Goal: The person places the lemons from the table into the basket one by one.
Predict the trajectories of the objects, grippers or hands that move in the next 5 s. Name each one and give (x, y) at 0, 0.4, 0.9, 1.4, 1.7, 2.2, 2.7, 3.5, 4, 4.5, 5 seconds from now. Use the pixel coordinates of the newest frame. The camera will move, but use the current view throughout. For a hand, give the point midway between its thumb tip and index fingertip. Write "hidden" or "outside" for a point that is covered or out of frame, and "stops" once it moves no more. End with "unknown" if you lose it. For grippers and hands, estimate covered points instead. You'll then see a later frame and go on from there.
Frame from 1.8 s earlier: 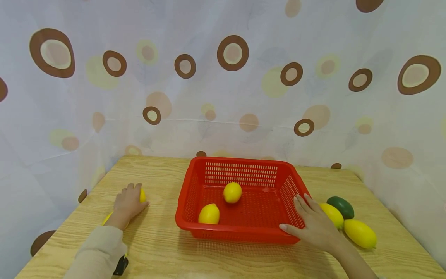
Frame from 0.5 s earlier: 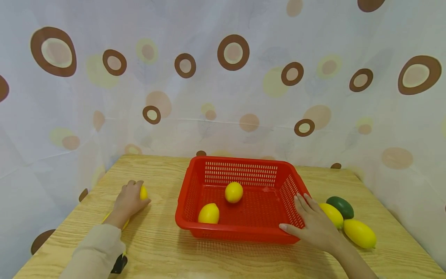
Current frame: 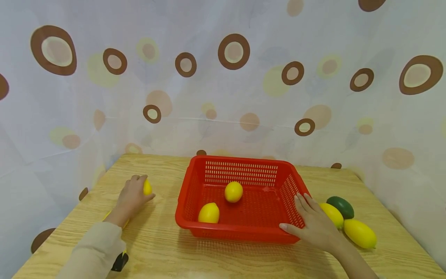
yellow lemon: (144, 188) (146, 185) (149, 182) (153, 179) (155, 176) (159, 171) (162, 169) (166, 166) (169, 165) (173, 164) (179, 163)
left hand: (159, 185) (160, 183) (163, 178) (166, 175) (168, 173) (173, 168) (176, 166) (180, 163) (183, 162) (186, 161) (193, 161)

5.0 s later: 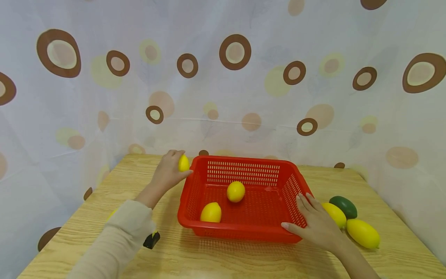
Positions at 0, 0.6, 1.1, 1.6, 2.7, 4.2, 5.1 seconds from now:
yellow lemon: (181, 164) (189, 165) (196, 167) (199, 171) (207, 182) (216, 195) (220, 199)
left hand: (195, 161) (202, 162) (209, 164) (213, 167) (220, 180) (222, 191) (217, 180)

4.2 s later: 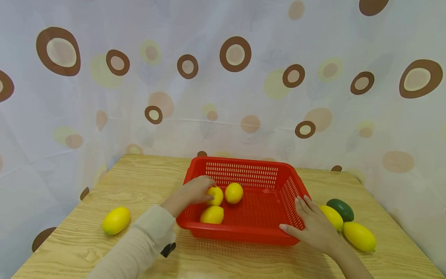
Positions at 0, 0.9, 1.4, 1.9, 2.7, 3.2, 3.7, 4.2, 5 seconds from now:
left hand: (220, 192) (216, 181) (211, 179) (206, 177) (196, 177) (190, 178) (188, 180) (186, 181) (180, 186)

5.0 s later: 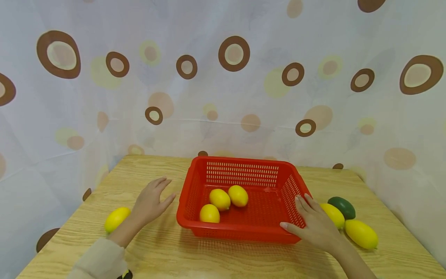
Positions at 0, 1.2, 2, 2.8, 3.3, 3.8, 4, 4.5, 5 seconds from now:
left hand: (181, 186) (166, 191) (155, 194) (150, 199) (148, 203) (146, 205) (145, 206) (142, 209) (141, 210)

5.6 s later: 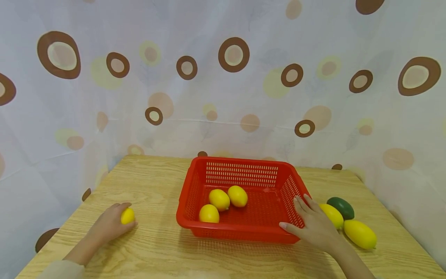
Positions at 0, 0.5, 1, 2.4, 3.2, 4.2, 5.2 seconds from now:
yellow lemon: (123, 218) (127, 215) (129, 212) (137, 203) (145, 194) (158, 183) (169, 175)
left hand: (143, 211) (146, 209) (149, 206) (155, 199) (162, 189) (174, 178) (184, 171)

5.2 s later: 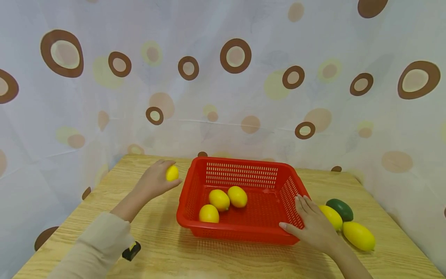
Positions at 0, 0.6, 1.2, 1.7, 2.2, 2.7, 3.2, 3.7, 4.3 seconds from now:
yellow lemon: (169, 174) (180, 172) (193, 173) (198, 176) (202, 179) (205, 182) (206, 185) (206, 192) (215, 201)
left hand: (185, 171) (196, 168) (207, 169) (212, 171) (216, 175) (218, 180) (220, 183) (219, 187) (217, 183)

